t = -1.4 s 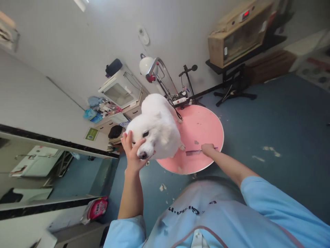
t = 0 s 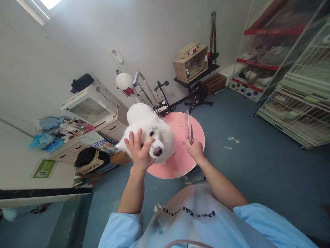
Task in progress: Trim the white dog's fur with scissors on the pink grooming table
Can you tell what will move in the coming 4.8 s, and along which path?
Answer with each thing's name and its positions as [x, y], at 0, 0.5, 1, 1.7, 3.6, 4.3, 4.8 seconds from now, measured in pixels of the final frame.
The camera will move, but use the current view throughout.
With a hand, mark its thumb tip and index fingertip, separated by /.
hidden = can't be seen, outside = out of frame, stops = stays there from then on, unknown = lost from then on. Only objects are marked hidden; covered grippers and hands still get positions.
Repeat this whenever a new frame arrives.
metal grooming scissors: [192, 136] [180, 145] [187, 143] [170, 143] [166, 133] [169, 136] [169, 139]
purple grooming comb: [188, 125] [173, 144] [191, 138] [188, 134] stops
fluffy white dog: [148, 134] [147, 135] [151, 127] [149, 128] [147, 131] [148, 129] [146, 131]
left hand: [160, 148]/[153, 140] [153, 154]/[143, 145] [149, 155]/[137, 148] [149, 156]/[136, 148] [148, 159]/[134, 151] [150, 156]/[138, 147] [150, 157]/[138, 148]
right hand: [186, 142]/[184, 141] [175, 149]/[177, 152] [187, 150]/[189, 150] [177, 151]/[173, 150] [176, 140]/[171, 137] [176, 145]/[173, 142] [177, 146]/[174, 144]

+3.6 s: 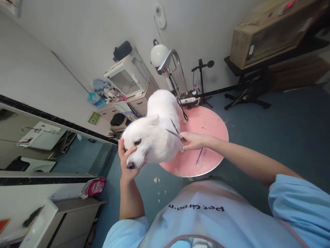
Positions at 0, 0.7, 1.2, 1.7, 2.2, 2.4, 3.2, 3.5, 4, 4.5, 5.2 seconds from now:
metal grooming scissors: [178, 135] [180, 140] [180, 142] [179, 147] [177, 151] [177, 150] [176, 140] [175, 135] [179, 133] [176, 153] [174, 154]
right hand: [185, 148]/[182, 143] [184, 152]/[182, 148] [185, 152]/[182, 150] [184, 153]/[181, 152] [182, 155]/[181, 154] [181, 153]/[180, 151] [182, 147]/[179, 143] [183, 144]/[178, 141] [184, 144]/[181, 141] [178, 158]/[177, 154] [177, 158]/[177, 155]

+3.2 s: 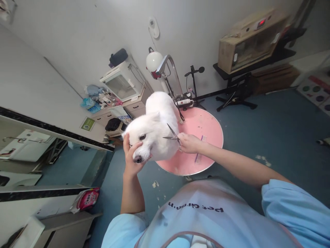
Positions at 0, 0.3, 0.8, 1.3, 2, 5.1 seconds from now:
metal grooming scissors: [175, 137] [174, 133] [178, 132] [175, 151] [174, 153] hidden
right hand: [181, 144]/[178, 141] [182, 141]/[177, 138] [183, 141]/[180, 139] [178, 156]/[176, 152] [176, 156]/[176, 154] unknown

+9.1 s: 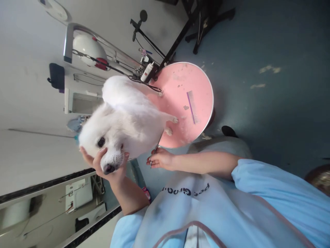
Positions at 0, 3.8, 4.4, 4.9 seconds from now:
metal grooming scissors: [154, 153] [162, 131] [162, 130] [159, 133]
fluffy white dog: [127, 123] hidden [131, 137] [132, 138]
right hand: [147, 160]/[151, 156] [165, 138]/[163, 133] [165, 137]/[164, 134] [159, 139]/[159, 135]

